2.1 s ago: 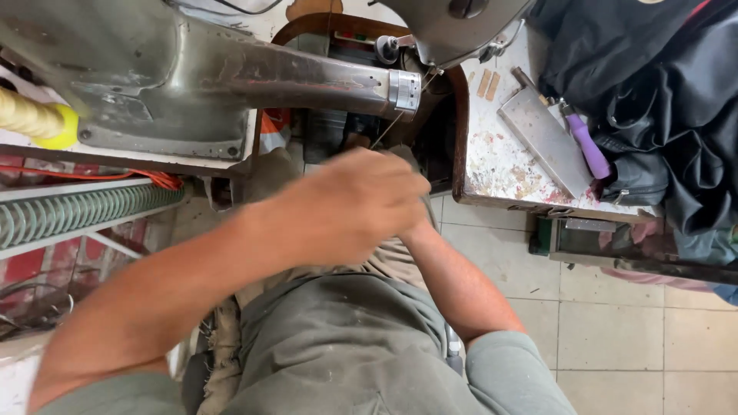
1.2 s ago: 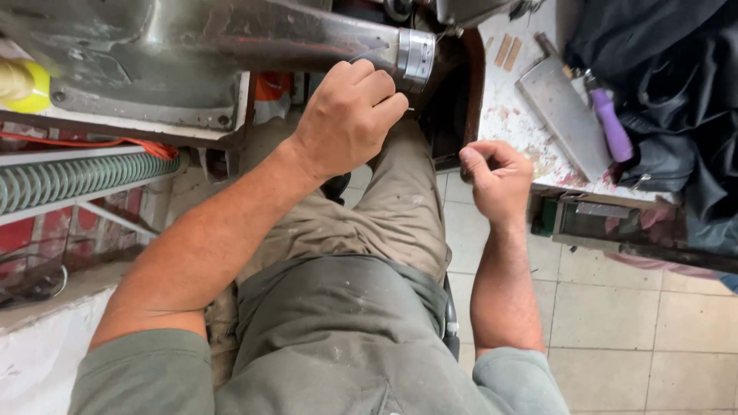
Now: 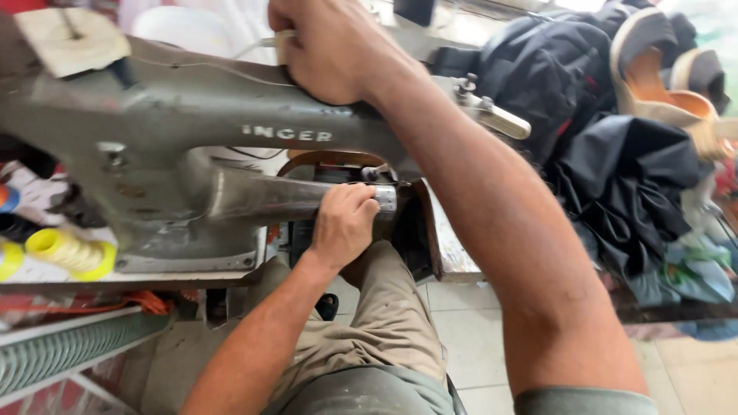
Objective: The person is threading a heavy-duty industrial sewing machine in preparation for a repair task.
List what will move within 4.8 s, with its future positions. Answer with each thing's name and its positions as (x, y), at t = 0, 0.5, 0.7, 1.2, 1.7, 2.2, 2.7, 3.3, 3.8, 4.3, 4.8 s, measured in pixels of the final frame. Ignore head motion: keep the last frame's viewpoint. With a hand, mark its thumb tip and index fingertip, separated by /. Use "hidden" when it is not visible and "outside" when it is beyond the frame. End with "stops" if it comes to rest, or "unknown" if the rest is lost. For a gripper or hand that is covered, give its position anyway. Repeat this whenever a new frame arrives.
small LED work lamp: (503, 121) (503, 121) (487, 139) (461, 152) (476, 147) (479, 158) stops

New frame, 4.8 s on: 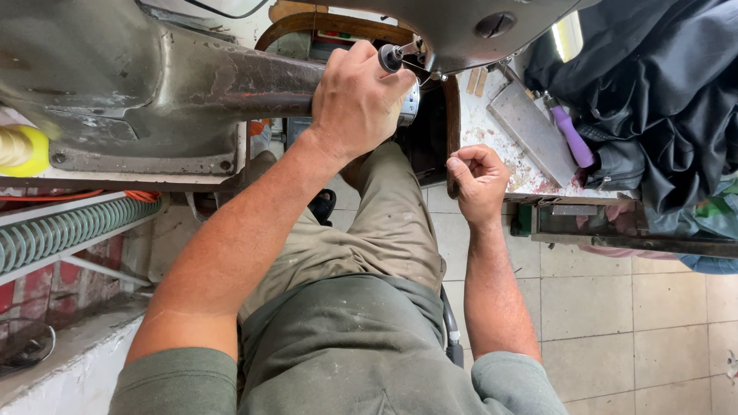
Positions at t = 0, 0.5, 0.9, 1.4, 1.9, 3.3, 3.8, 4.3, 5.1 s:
left hand: (383, 81)/(398, 88) (387, 76)/(395, 86) (384, 79)/(391, 89) (383, 81)/(391, 93) (389, 79)/(398, 85) (391, 79)/(400, 83) (396, 78)/(398, 88) stops

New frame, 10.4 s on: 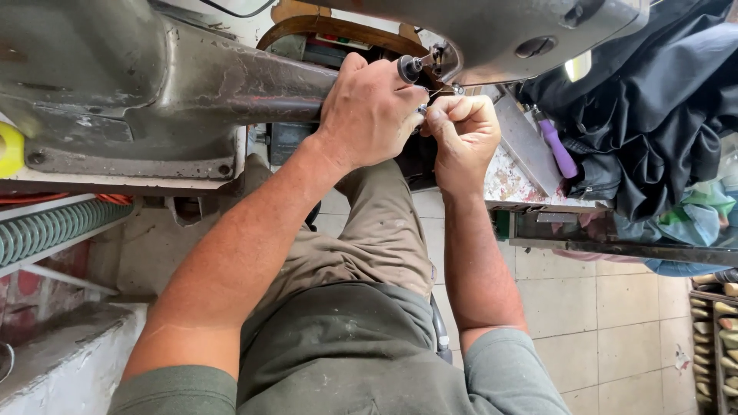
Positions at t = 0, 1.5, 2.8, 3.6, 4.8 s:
left hand: (412, 104)/(406, 107) (414, 85)/(416, 100) (413, 84)/(411, 101) (406, 85)/(408, 101) (403, 89)/(408, 102)
right hand: (431, 109)/(457, 122) (451, 151)/(462, 155) (450, 153)/(460, 159) (431, 132)/(444, 127) (434, 155)/(446, 152)

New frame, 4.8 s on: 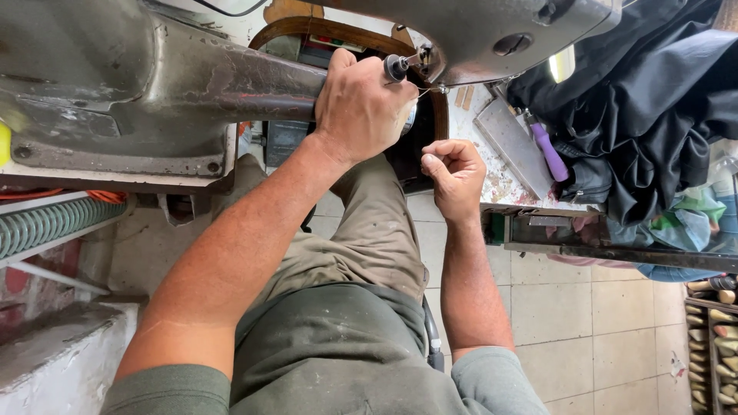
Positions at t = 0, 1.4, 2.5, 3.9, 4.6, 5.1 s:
left hand: (393, 89)/(398, 102) (402, 83)/(398, 99) (391, 86)/(395, 101) (404, 80)/(403, 98) (394, 92)/(396, 106) (389, 111)/(385, 125)
right hand: (425, 156)/(437, 153) (422, 157)/(434, 157) (425, 156)/(434, 156) (424, 97)/(443, 97) (427, 107)/(453, 120) (538, 192)/(544, 191)

